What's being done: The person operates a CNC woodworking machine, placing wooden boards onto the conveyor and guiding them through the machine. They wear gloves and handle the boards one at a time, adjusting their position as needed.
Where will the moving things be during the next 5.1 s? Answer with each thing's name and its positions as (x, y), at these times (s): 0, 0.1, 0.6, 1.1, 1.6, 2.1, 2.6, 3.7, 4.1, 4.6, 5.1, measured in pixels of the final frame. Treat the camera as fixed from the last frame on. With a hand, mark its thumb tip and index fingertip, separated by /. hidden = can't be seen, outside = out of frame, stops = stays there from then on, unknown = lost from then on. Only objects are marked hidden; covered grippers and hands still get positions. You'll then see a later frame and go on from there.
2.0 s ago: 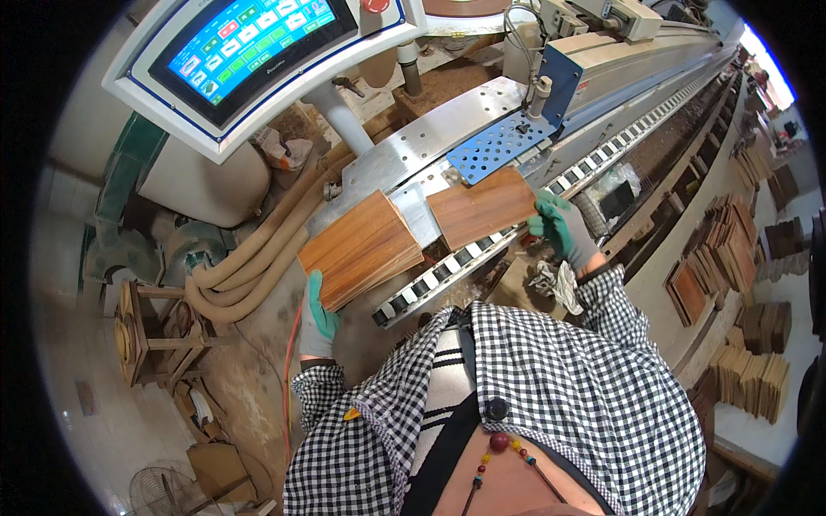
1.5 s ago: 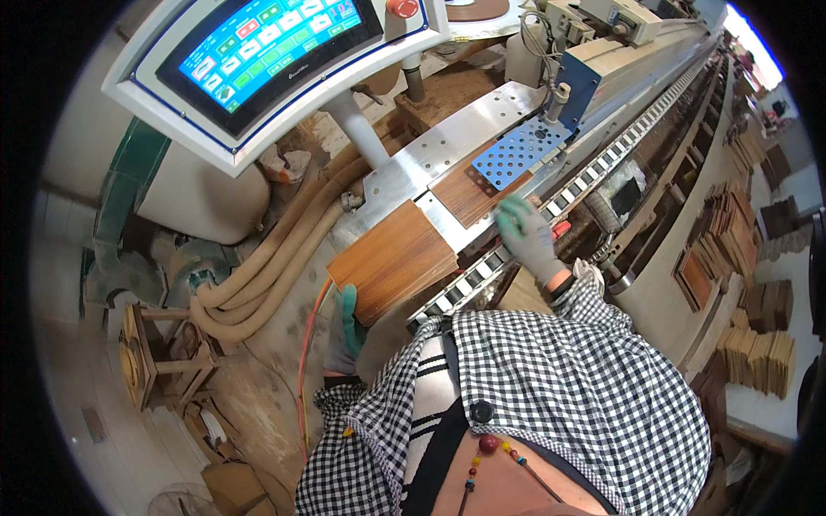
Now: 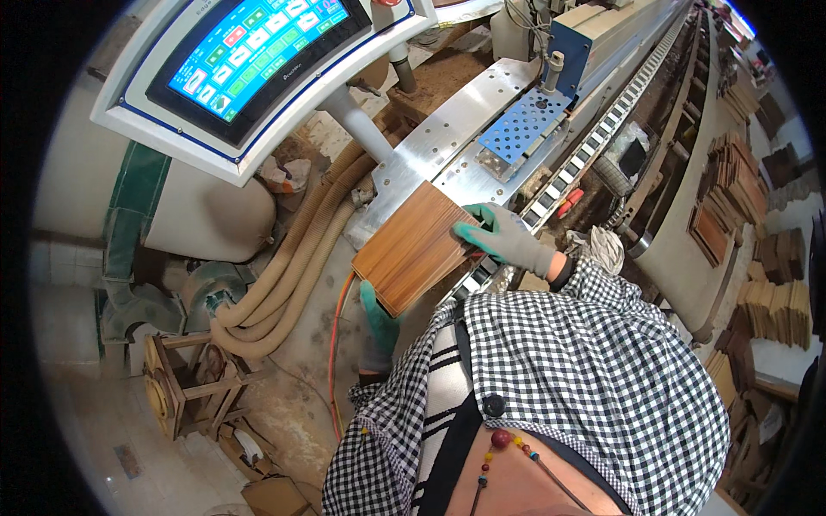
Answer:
brown wood-grain board: (414, 246) (416, 245) (499, 218) (516, 183) (477, 171) (477, 171) (477, 171) (530, 128) hidden hidden hidden
brown wood-grain board: hidden hidden (410, 252) (410, 252) (410, 252) (405, 245) (402, 242) (400, 248) (401, 245) (479, 208) (480, 166)
left hand: (401, 309)/(373, 286) (401, 310)/(373, 287) (402, 308)/(373, 286) (400, 307)/(374, 284) (397, 317)/(371, 290) (392, 318)/(371, 288) (362, 282)/(356, 277) (395, 300)/(364, 281) (397, 295)/(355, 277) (374, 275)/(373, 257) (343, 273)/(344, 256)
right hand: (457, 228)/(463, 216) (461, 221)/(465, 216) (544, 180)/(532, 176) (559, 157)/(552, 155) (497, 218)/(492, 195) (462, 252)/(462, 216) (464, 250)/(466, 219) (535, 145)/(539, 137) (461, 210)/(460, 201) (534, 187)/(519, 182) (530, 160)/(526, 149)

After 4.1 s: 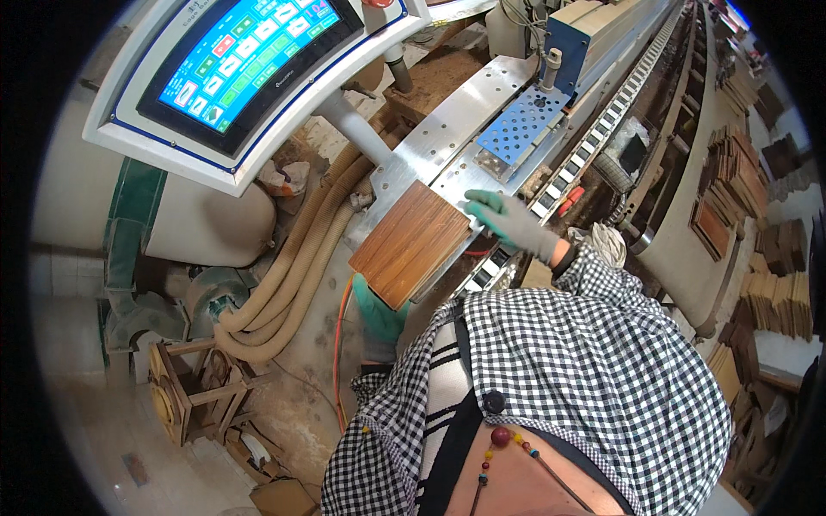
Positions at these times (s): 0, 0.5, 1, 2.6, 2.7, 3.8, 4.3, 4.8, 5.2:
brown wood-grain board: (409, 244) (486, 205) (485, 163) (485, 160) (486, 159) hidden hidden hidden hidden
brown wood-grain board: hidden (407, 244) (407, 244) (407, 244) (407, 244) (407, 244) (411, 237) (422, 230) (503, 184)
left hand: (406, 294)/(364, 276) (383, 274)/(381, 256) (352, 273)/(352, 256) (346, 288)/(351, 274) (353, 290)/(362, 276) (399, 282)/(382, 260) (384, 282)/(378, 259) (380, 279)/(389, 258) (378, 276)/(388, 256)
right hand: (469, 207)/(468, 198) (541, 183)/(526, 179) (536, 156)/(531, 145) (490, 208)/(489, 191) (492, 206)/(490, 190) (461, 204)/(462, 198) (476, 200)/(465, 201) (483, 196)/(475, 198) (553, 163)/(545, 160)

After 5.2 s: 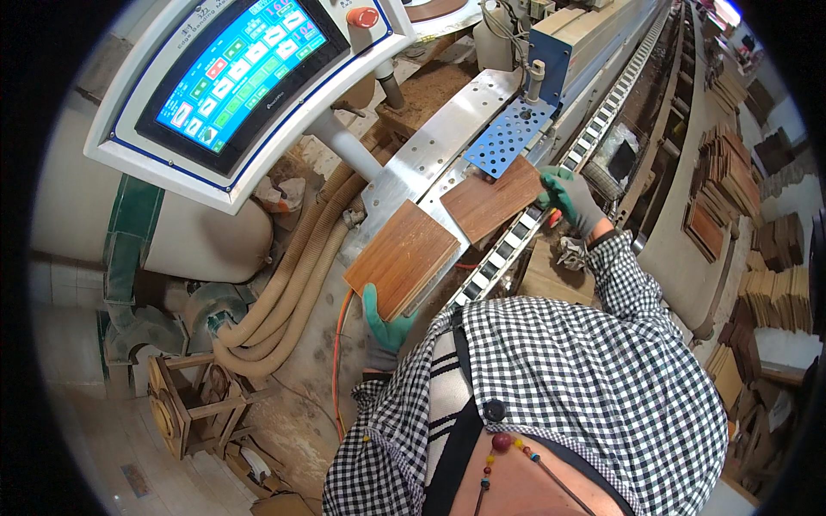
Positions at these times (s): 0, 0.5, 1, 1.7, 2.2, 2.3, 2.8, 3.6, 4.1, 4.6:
brown wood-grain board: (493, 199) (470, 185) (468, 188) (468, 188) (514, 141) (521, 133) hidden hidden hidden hidden
brown wood-grain board: (400, 259) (400, 259) (400, 259) (400, 259) (400, 259) (400, 259) (403, 257) (478, 182) (470, 184) (469, 179)
left hand: (372, 293)/(382, 273) (370, 287)/(383, 268) (367, 290)/(375, 276) (387, 305)/(375, 282) (406, 308)/(368, 294) (406, 308)/(367, 294) (376, 297)/(372, 275) (365, 289)/(378, 271) (330, 303)/(309, 288) (528, 415)/(556, 375)
right hand: (542, 176)/(535, 172) (494, 209)/(495, 188) (469, 234)/(473, 211) (472, 233)/(474, 210) (517, 171)/(521, 158) (524, 160)/(528, 148) (453, 228)/(459, 219) (522, 168)/(521, 153) (474, 229)/(476, 205) (467, 228)/(469, 208)

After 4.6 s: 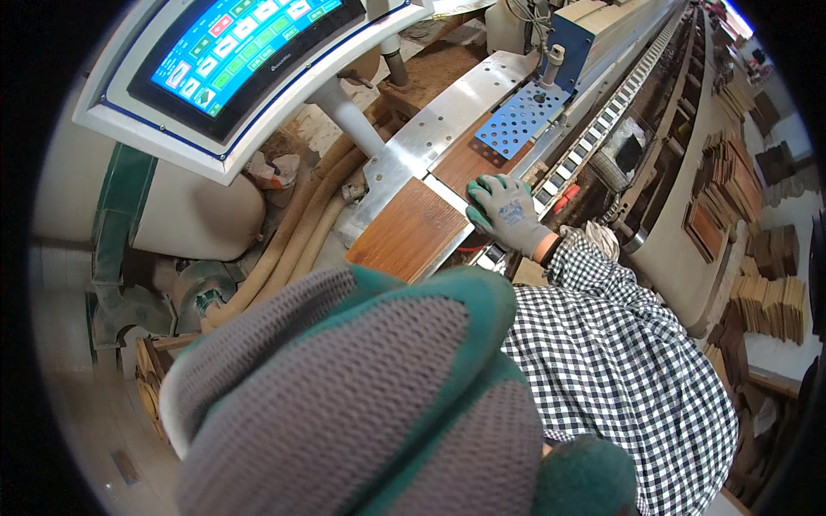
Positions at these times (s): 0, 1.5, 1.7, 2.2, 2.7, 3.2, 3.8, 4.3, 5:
brown wood-grain board: (478, 159) (514, 126) (532, 114) hidden hidden hidden hidden hidden hidden
brown wood-grain board: (407, 233) (407, 233) (407, 233) (408, 234) (487, 181) (474, 164) stops
left hand: (553, 407)/(590, 365) (364, 284)/(382, 271) (382, 286)/(380, 263) (380, 270)/(386, 253) (372, 268)/(394, 248) (369, 267)/(385, 246) (355, 263)/(330, 245) (709, 470)/(697, 301) (504, 289)/(494, 248)
right hand: (472, 209)/(475, 188) (514, 177)/(513, 169) (536, 149)/(532, 141) (460, 211)/(460, 193) (539, 159)/(532, 152) (502, 190)/(503, 169) (474, 214)/(474, 196) (480, 214)/(478, 191) (475, 214)/(473, 196)

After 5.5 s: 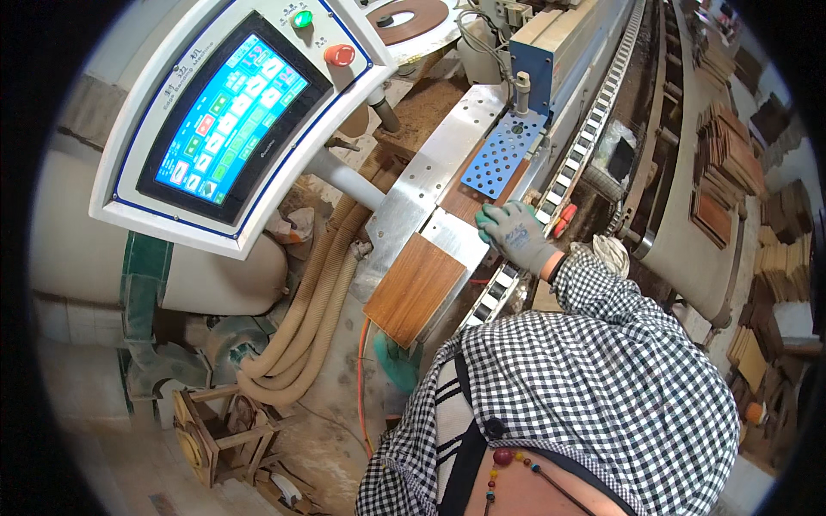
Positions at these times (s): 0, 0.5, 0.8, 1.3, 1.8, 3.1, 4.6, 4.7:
brown wood-grain board: (483, 182) (512, 145) hidden hidden hidden hidden hidden hidden
brown wood-grain board: (414, 289) (414, 289) (414, 289) (471, 237) (467, 208) (469, 210) hidden hidden
left hand: (377, 340)/(384, 328) (405, 330)/(389, 313) (422, 320)/(404, 302) (385, 317)/(405, 298) (387, 317)/(397, 298) (392, 316)/(406, 300) (384, 321)/(400, 300) (383, 321)/(401, 298)
right hand: (494, 235)/(485, 222) (528, 166)/(529, 156) (475, 241)/(472, 223) (520, 201)/(512, 193) (516, 195)/(512, 182) (476, 256)/(471, 239) (454, 264)/(450, 236) (461, 256)/(455, 237)

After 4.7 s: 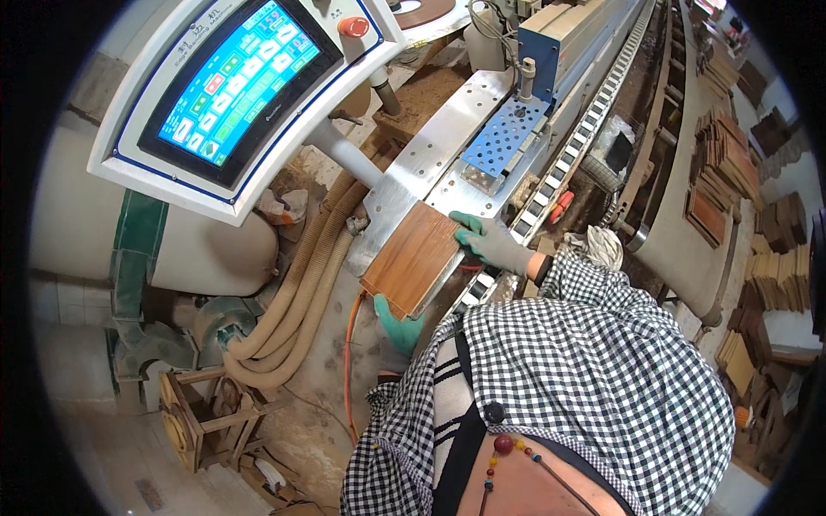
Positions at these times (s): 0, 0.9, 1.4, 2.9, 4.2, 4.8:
brown wood-grain board: (414, 259) (467, 187) (463, 188) (507, 144) hidden hidden
brown wood-grain board: hidden (410, 263) (410, 263) (410, 263) (475, 194) (467, 187)
right hand: (458, 235)/(453, 217) (477, 229)/(479, 205) (471, 233)/(470, 215) (507, 182)/(509, 171) (522, 176)/(511, 163) (470, 239)/(469, 219)

